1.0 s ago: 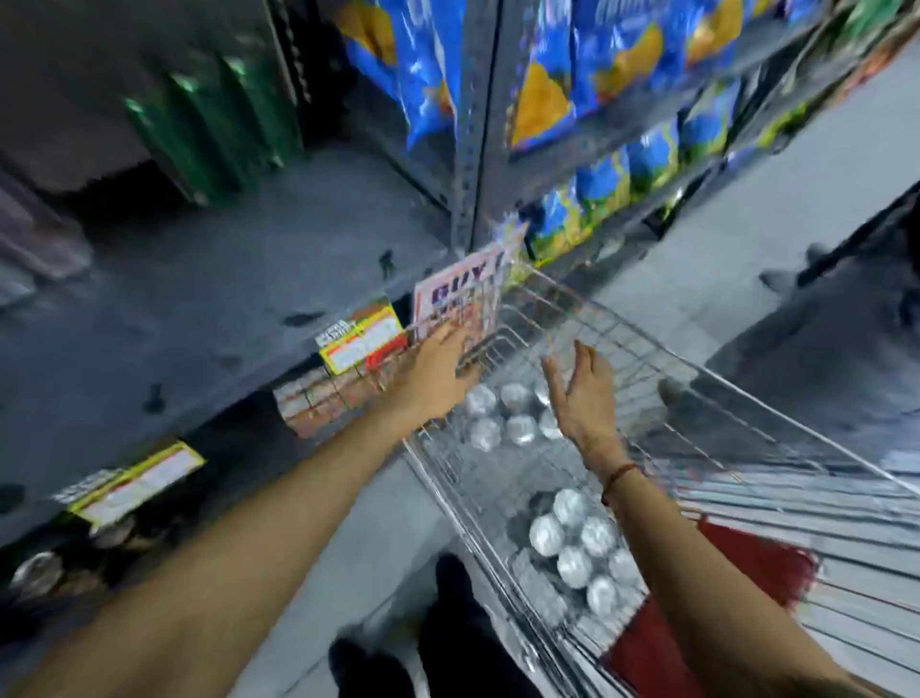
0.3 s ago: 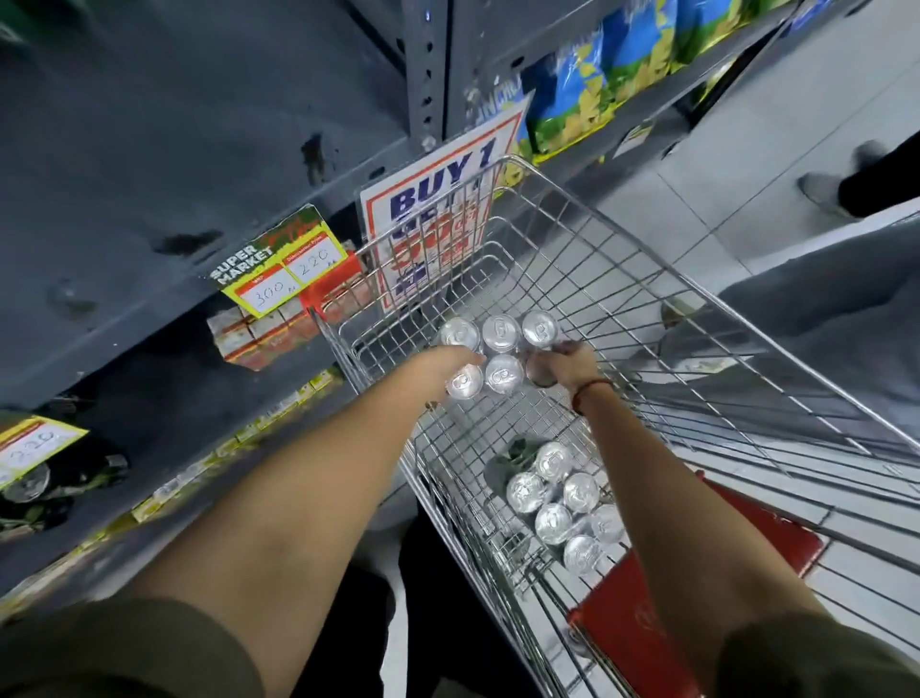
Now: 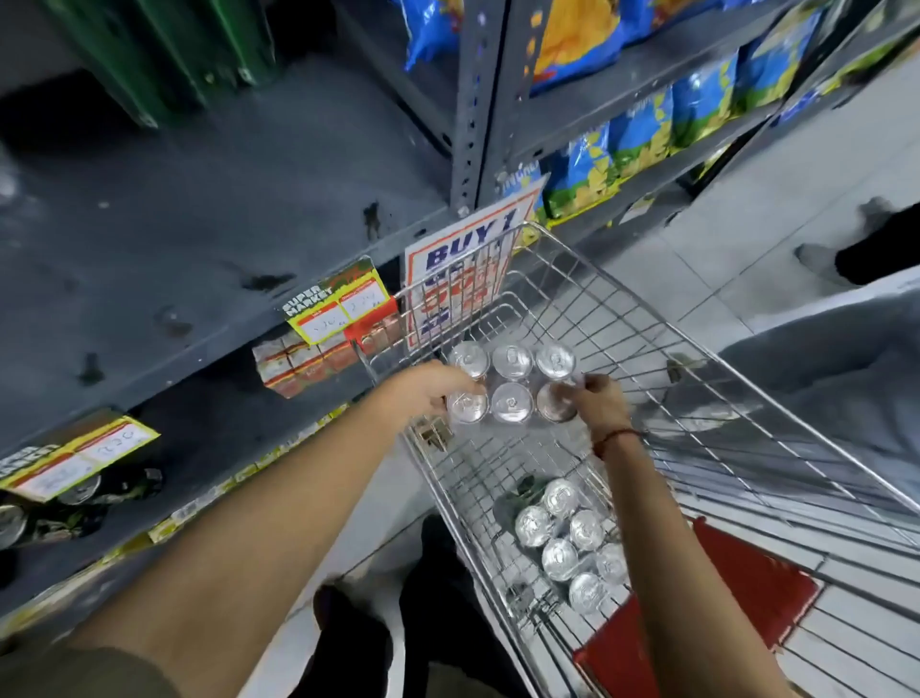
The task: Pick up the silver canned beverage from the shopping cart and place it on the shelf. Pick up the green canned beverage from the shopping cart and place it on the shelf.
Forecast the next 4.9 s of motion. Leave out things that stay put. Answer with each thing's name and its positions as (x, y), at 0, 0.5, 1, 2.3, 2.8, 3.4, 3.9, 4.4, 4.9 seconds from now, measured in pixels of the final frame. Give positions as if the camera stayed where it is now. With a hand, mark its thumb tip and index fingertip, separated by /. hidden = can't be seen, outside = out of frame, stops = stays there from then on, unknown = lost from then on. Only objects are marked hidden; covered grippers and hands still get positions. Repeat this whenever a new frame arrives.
six-pack of silver cans: (510, 386) (405, 318) outside outside stops
six-pack of green cans: (566, 543) (566, 543) (566, 543) (566, 543) (574, 546) (566, 540) (588, 450) (411, 237) (200, 145)
left hand: (489, 392)/(469, 383) (316, 259)/(294, 262) outside (327, 377)/(324, 352) (560, 518)/(541, 493) (552, 529)/(527, 493) (566, 428)/(535, 411) (309, 216)/(297, 199) (133, 148)/(117, 150)
right hand: (551, 388)/(565, 383) (528, 211)/(558, 247) outside (422, 330)/(432, 332) (623, 534)/(636, 552) (594, 569)/(591, 581) (635, 466)/(631, 498) (520, 213)/(547, 211) (264, 54)/(281, 50)

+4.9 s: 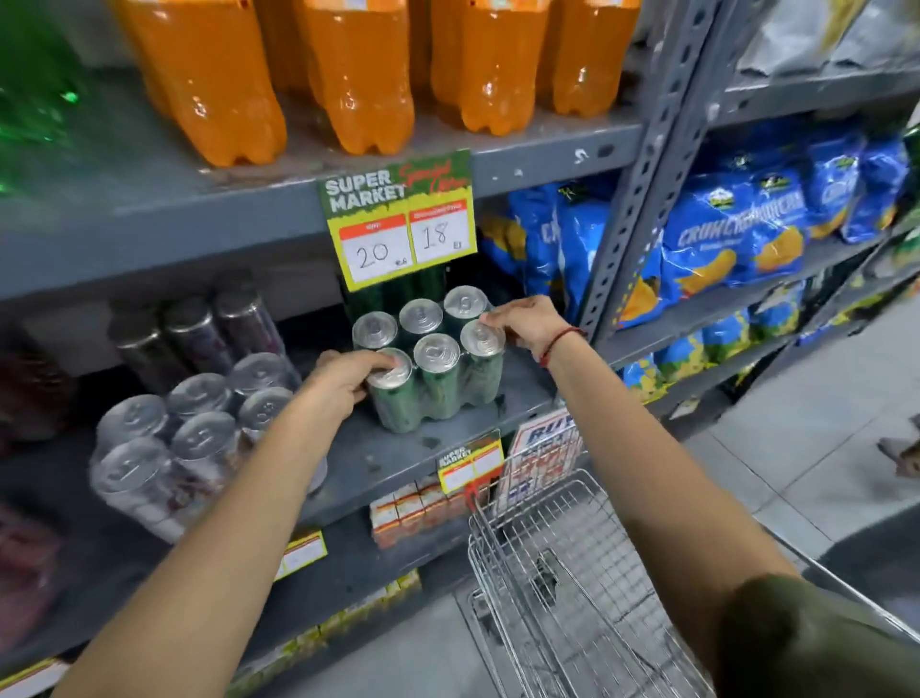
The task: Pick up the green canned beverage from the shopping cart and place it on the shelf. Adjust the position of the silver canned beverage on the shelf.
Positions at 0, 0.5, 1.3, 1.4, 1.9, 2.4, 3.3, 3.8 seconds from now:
six-pack of silver cans: (201, 446) (201, 446) (201, 446) (201, 446) (201, 446) (201, 446) (221, 454) (224, 460)
six-pack of green cans: (428, 360) (432, 357) (464, 366) stops
left hand: (397, 360)/(372, 357) (420, 408)/(399, 396) (447, 442)/(406, 406) (447, 442)/(406, 405) (445, 446)/(409, 409) (205, 543)/(154, 543) (220, 545)/(166, 514) (223, 552)/(168, 516)
right hand: (476, 320)/(487, 320) (480, 383)/(487, 355) (503, 420)/(514, 372) (504, 418)/(514, 370) (502, 418)/(514, 383) (311, 502)/(338, 442) (290, 503)/(310, 445) (295, 517)/(315, 458)

